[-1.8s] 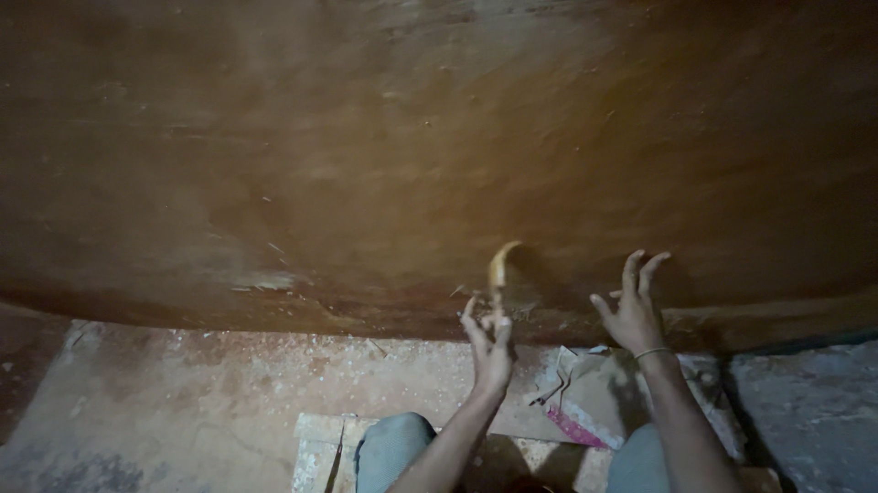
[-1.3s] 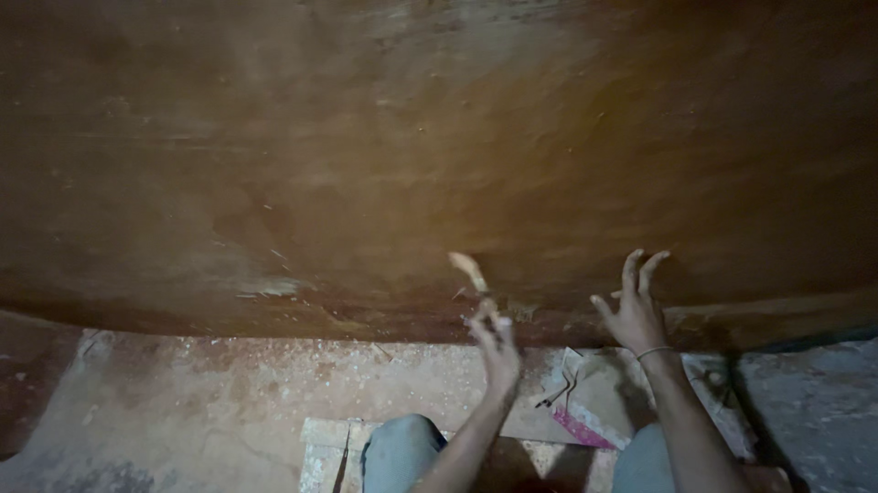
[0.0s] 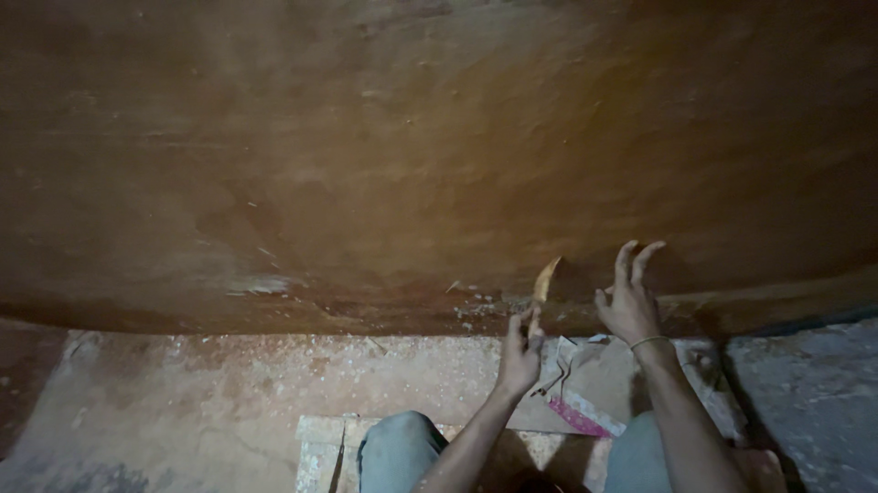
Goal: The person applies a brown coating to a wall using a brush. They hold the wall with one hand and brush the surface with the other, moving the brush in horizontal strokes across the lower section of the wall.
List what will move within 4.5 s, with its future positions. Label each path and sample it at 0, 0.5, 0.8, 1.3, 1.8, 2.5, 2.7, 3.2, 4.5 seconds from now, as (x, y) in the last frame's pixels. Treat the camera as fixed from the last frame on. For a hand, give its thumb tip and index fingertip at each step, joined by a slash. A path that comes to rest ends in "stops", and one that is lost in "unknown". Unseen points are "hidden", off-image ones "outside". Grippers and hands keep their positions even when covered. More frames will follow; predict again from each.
wide flat paintbrush: (540, 294) (562, 275) (549, 324) (511, 274) (487, 288) (425, 295) (371, 301) (500, 277) (519, 297)
left hand: (548, 314)/(544, 293) (565, 306)/(549, 268) (562, 308)/(563, 321) (510, 298)/(520, 298) (491, 302)/(503, 316) (433, 306)/(442, 306) (402, 302)/(382, 288) (502, 317)/(490, 286) (534, 320)/(520, 289)
right hand: (593, 280)/(630, 218) (608, 293)/(635, 223) (606, 292)/(632, 220) (606, 293)/(634, 220) (600, 284)/(634, 219) (592, 280)/(632, 217) (588, 282)/(630, 219) (580, 277)/(630, 216) (585, 282)/(632, 220)

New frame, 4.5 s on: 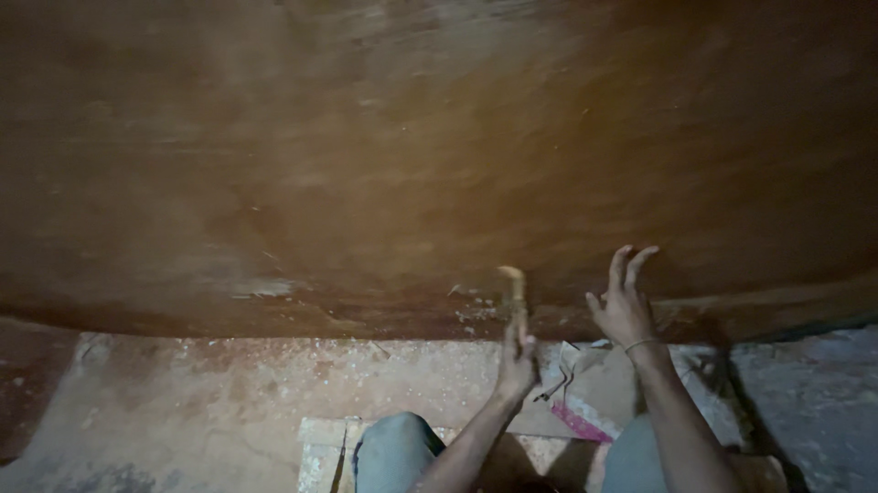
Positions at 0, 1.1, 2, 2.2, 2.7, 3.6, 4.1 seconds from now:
wide flat paintbrush: (517, 300) (680, 301) (709, 302) (636, 270) (550, 255) (435, 244) (613, 249)
left hand: (532, 323)/(518, 292) (477, 289)/(461, 265) (448, 280)/(420, 247) (446, 279)/(423, 243) (427, 266)/(416, 240) (414, 261)/(413, 239) (405, 257)/(404, 234)
right hand: (582, 285)/(626, 224) (674, 326)/(671, 313) (681, 313)/(688, 309) (616, 297)/(631, 275) (556, 317)/(563, 278) (451, 298)/(454, 265) (588, 298)/(608, 267)

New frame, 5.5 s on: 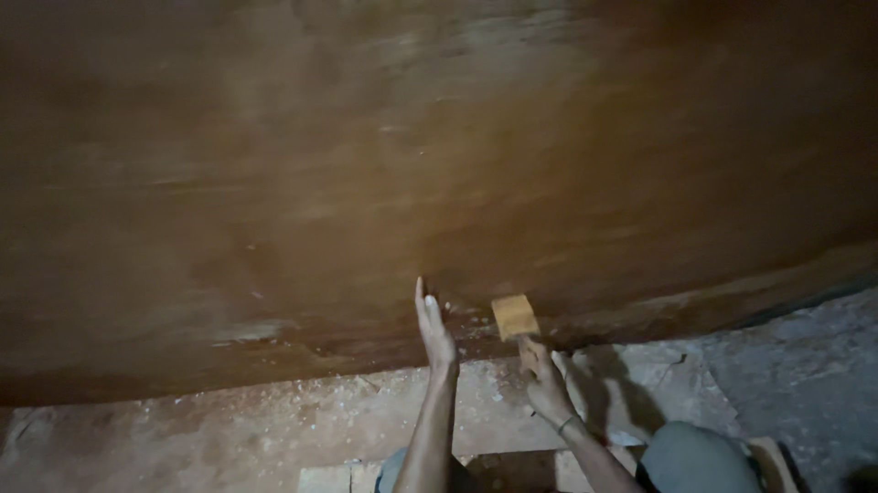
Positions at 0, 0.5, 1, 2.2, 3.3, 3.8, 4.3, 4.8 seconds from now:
wide flat paintbrush: (519, 331) (576, 281) (648, 263) (590, 309) (520, 314) (522, 325) (503, 311) (447, 333)
left hand: (424, 286)/(415, 266) (453, 287)/(431, 266) (482, 287)/(463, 263) (475, 281)/(454, 259) (428, 296)/(416, 272) (408, 297)/(396, 275) (407, 298)/(395, 276) (393, 302)/(375, 280)
right hand: (511, 351)/(515, 314) (579, 328)/(587, 284) (646, 317)/(660, 275) (600, 327)/(594, 302) (504, 322)/(509, 306) (486, 334)/(510, 306) (485, 328)/(500, 297) (454, 356)/(454, 318)

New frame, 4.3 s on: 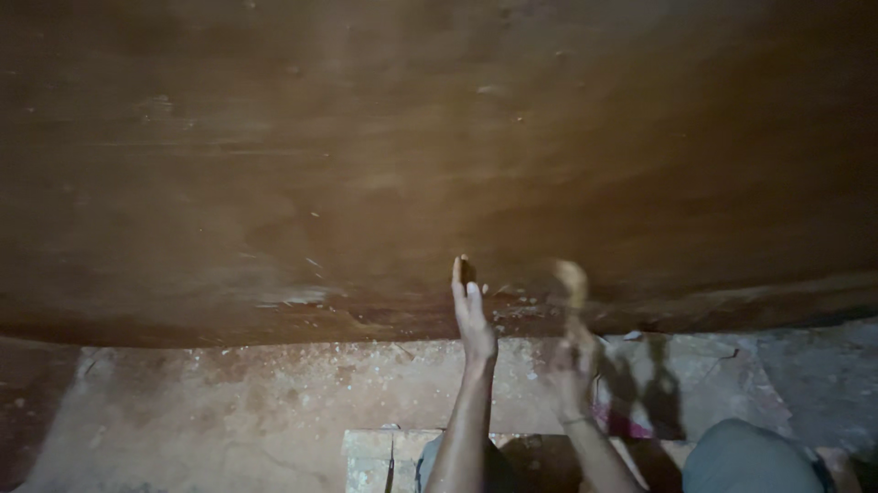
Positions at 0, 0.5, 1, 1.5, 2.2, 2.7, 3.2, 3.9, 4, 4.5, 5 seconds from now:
wide flat paintbrush: (575, 299) (508, 316) (565, 289) (596, 278) (560, 261) (495, 306) (469, 250) (596, 364) (612, 389) (657, 481) hidden
left hand: (469, 277)/(454, 252) (454, 280)/(434, 255) (466, 273)/(451, 247) (469, 270)/(451, 245) (460, 266)/(441, 241) (434, 275)/(416, 250) (405, 289)/(387, 264) (514, 286)/(489, 258) (556, 305)/(527, 271) (633, 430)/(583, 354) (611, 434)/(560, 364)
right hand: (553, 316)/(571, 284) (514, 341)/(515, 300) (549, 328)/(557, 295) (584, 328)/(599, 293) (544, 318)/(553, 277) (486, 311)/(482, 283) (477, 294)/(476, 251) (636, 394)/(609, 364) (660, 418)/(631, 389) (694, 490)/(678, 480) outside

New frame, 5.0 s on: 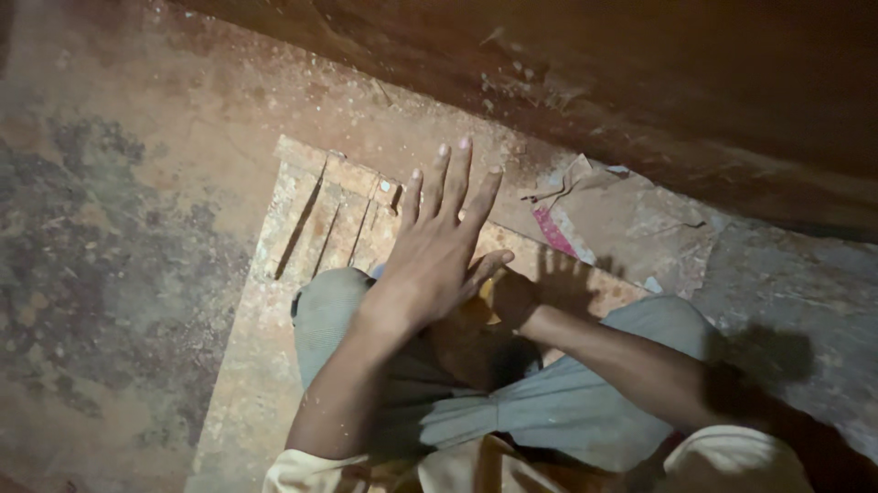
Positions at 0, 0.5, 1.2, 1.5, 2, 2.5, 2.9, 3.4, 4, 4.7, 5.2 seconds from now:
left hand: (507, 256)/(493, 166) (509, 205)/(493, 93) unknown

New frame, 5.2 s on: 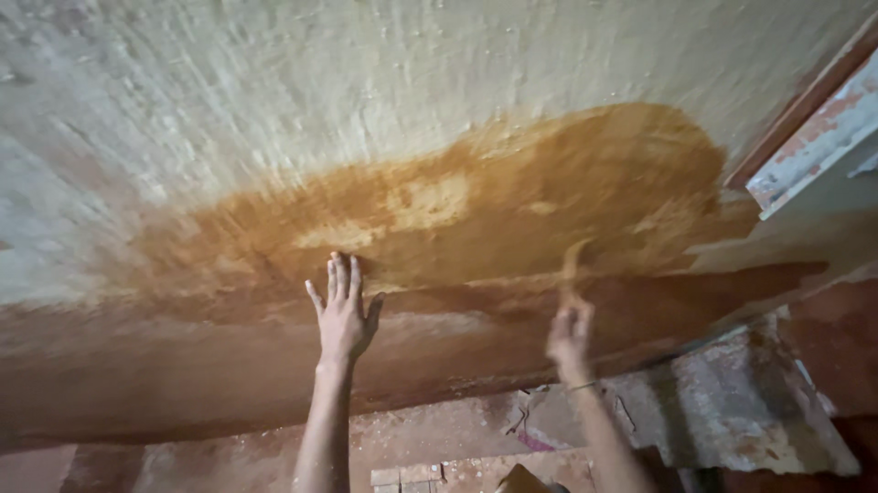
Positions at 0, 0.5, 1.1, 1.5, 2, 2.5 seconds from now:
wide flat paintbrush: (569, 275) (601, 290) (344, 320) (455, 312) (441, 310) (362, 341)
left hand: (383, 293)/(351, 253) (386, 292)/(356, 250) (334, 317)/(300, 270) (309, 307)/(267, 267) stops
right hand: (561, 292)/(567, 287) (597, 308)/(601, 297) (345, 346)/(349, 325) (447, 321)/(454, 313) (434, 337)/(440, 319) (362, 362)/(368, 335)

